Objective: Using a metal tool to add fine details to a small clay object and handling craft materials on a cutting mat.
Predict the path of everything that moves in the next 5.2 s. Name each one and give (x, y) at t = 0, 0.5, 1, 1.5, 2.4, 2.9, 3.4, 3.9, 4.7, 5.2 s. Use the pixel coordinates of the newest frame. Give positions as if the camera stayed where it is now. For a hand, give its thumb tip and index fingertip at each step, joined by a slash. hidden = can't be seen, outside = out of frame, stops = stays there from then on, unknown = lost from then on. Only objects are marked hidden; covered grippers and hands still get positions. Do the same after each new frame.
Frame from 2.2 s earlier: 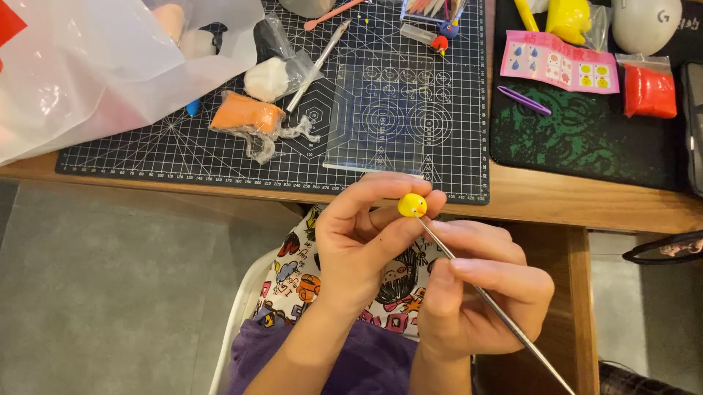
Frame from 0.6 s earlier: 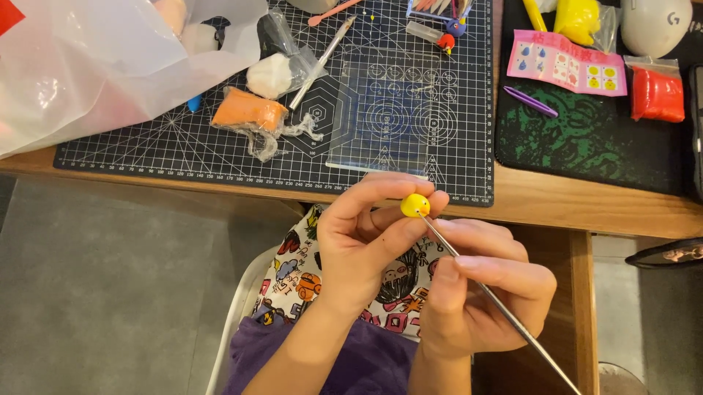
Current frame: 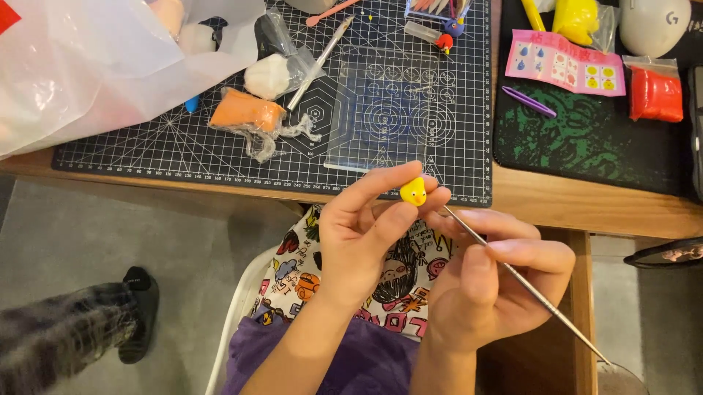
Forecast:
small yellow clay bird: (413, 193) (413, 197) (416, 199) (414, 199) (417, 202) (418, 201) (417, 201) (415, 199) (419, 203) (421, 206)
thin metal sculpting tool: (527, 284) (513, 287) (511, 288) (511, 288) (516, 287) (516, 287) (513, 285) (515, 281) (518, 285) (520, 269)
left hand: (410, 206)/(417, 172) (406, 209)/(408, 194) (407, 214)/(411, 198) (407, 214)/(410, 189) (411, 214)/(415, 191) (408, 213)/(416, 192) (409, 213)/(416, 192) (408, 212)/(415, 188) (412, 218)/(411, 195) (413, 218)/(422, 196)
right hand: (478, 246)/(500, 247) (464, 241)/(480, 246) (463, 243)/(479, 247) (462, 246)/(480, 246) (469, 247)/(488, 246) (464, 244)/(483, 248) (464, 244)/(480, 245) (468, 242)/(483, 243) (467, 244)/(486, 249) (472, 240)/(487, 238)

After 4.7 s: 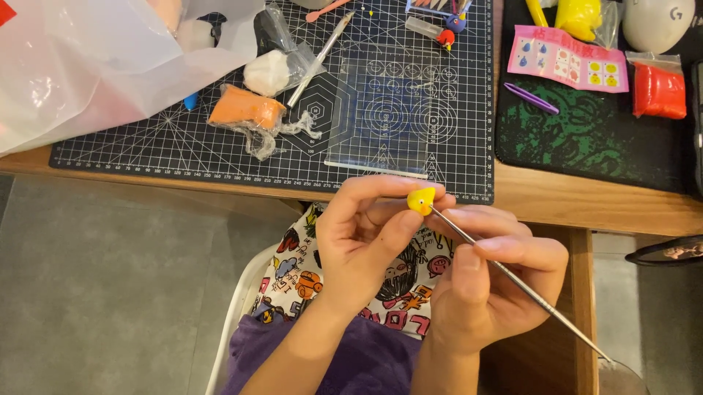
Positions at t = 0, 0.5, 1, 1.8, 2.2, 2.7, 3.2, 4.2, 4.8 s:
small yellow clay bird: (421, 201) (423, 204) (423, 205) (423, 202) (422, 202) (420, 202) (413, 192) (412, 92) (400, 89)
thin metal sculpting tool: (521, 283) (522, 267) (521, 267) (521, 264) (519, 265) (515, 263) (528, 248) hidden (543, 107)
left hand: (413, 216)/(413, 192) (415, 216)/(423, 194) (413, 216)/(424, 194) (413, 215)/(423, 192) (412, 213)/(422, 191) (409, 213)/(417, 192) (405, 200)/(412, 184) (417, 113)/(417, 72) (394, 124)/(386, 76)
right hand: (469, 242)/(488, 247) (474, 238)/(488, 236) (472, 237)/(485, 236) (475, 235)/(488, 237) (467, 235)/(484, 236) (464, 236)/(481, 236) (487, 225)/(502, 223) (490, 93)/(479, 63) (407, 80)/(407, 74)

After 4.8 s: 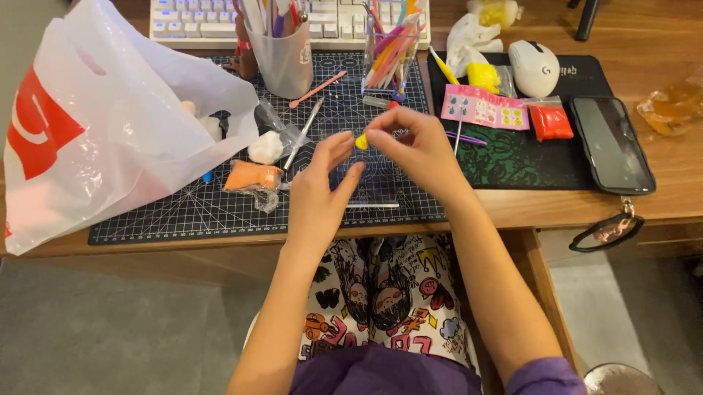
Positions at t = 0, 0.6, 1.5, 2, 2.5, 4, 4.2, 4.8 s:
orange clay in plastic wrapper: (253, 177) (253, 177) (253, 177) (253, 177) (253, 177) (368, 100) (373, 126) (383, 136)
left hand: (362, 165)/(351, 134) (355, 166)/(350, 144) (358, 169)/(353, 141) (355, 184)/(341, 136) (358, 175)/(349, 146) (377, 117)/(366, 81) (396, 141)/(386, 97) (379, 142)/(390, 115)
right hand: (366, 134)/(365, 131) (371, 143)/(371, 138) (368, 144)/(365, 140) (357, 188)/(354, 183) (410, 120)/(411, 132) (369, 127)/(366, 110) (394, 135)/(386, 146) (425, 142)/(403, 137)

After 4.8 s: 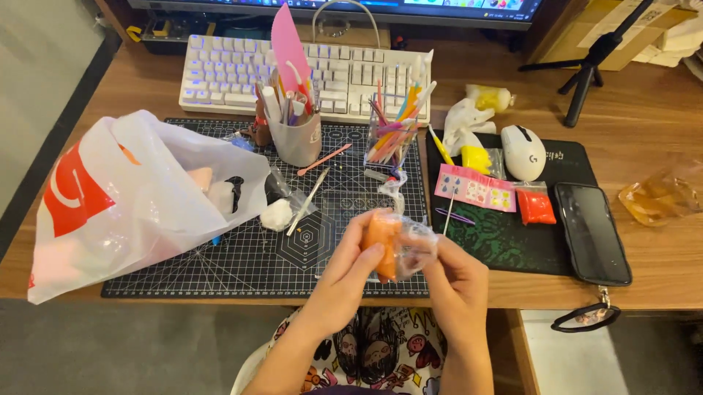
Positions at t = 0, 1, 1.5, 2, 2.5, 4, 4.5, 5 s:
orange clay in plastic wrapper: (383, 241) (425, 263) (437, 258) (329, 257) (333, 263) (160, 366) (160, 354) (160, 341)
left hand: (379, 245)/(391, 213) (423, 278)/(438, 240) (448, 273)/(441, 250) (362, 246)/(339, 244) (340, 276)/(346, 243) unknown
right hand: (420, 248)/(402, 239) (437, 281)/(431, 275) (493, 247)/(476, 261) (363, 218)/(357, 232) (351, 236)/(366, 212) (166, 331)/(203, 338) outside/(127, 393) (181, 315)/(207, 330)

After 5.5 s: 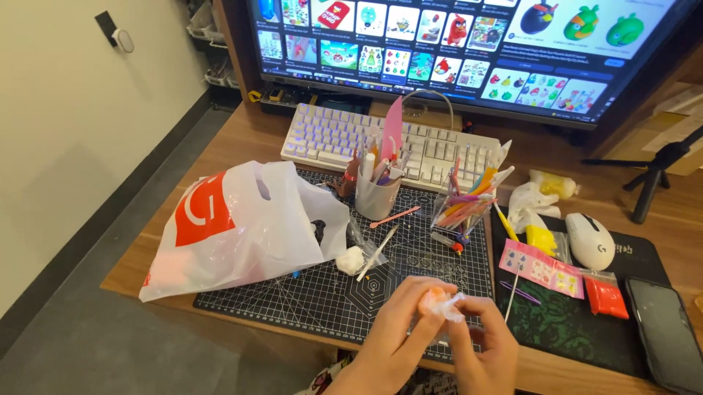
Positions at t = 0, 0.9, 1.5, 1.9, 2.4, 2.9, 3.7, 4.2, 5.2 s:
orange clay in plastic wrapper: (436, 301) (392, 307) (372, 297) (388, 304) (441, 328) (493, 315) (479, 330) (485, 325) (464, 320)
left hand: (439, 301)/(458, 292) (424, 301)/(406, 292) (368, 252)/(379, 270) (384, 265)/(398, 279) (445, 289)/(449, 308) (504, 305)/(505, 297) (492, 314)/(489, 306) (486, 309)/(489, 304) (470, 306)/(473, 296)
right hand: (455, 311)/(448, 308) (443, 290)/(435, 297) (411, 300)/(397, 302) (395, 304)/(411, 315) (448, 313)/(465, 317) (500, 327)/(512, 336) (476, 335)/(485, 333) (472, 344)/(491, 331) (450, 339)/(451, 353)

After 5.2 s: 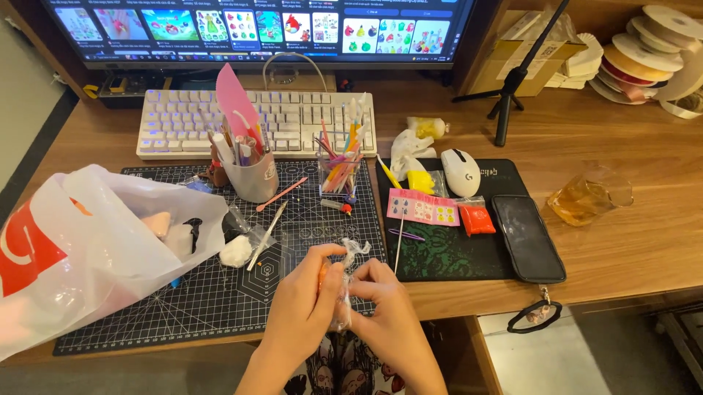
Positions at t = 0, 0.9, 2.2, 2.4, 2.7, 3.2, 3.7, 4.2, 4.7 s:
orange clay in plastic wrapper: (330, 281) (321, 277) (216, 278) (228, 280) (234, 269) (212, 272) (199, 278) stops
left hand: (337, 266)/(346, 254) (331, 266)/(342, 244) (241, 278)/(233, 263) (246, 280)/(232, 268) (236, 284)/(240, 259) (226, 295)/(237, 265) (258, 293)/(255, 259) (352, 284)/(359, 262) (346, 282)/(348, 266)
right hand: (331, 300)/(335, 313) (335, 294)/(335, 289) (386, 272)/(384, 275) (396, 260)/(377, 264) (387, 264)/(373, 256) (368, 268)/(365, 254) (385, 261)/(371, 272) (375, 264)/(364, 264) (355, 270)/(346, 274)

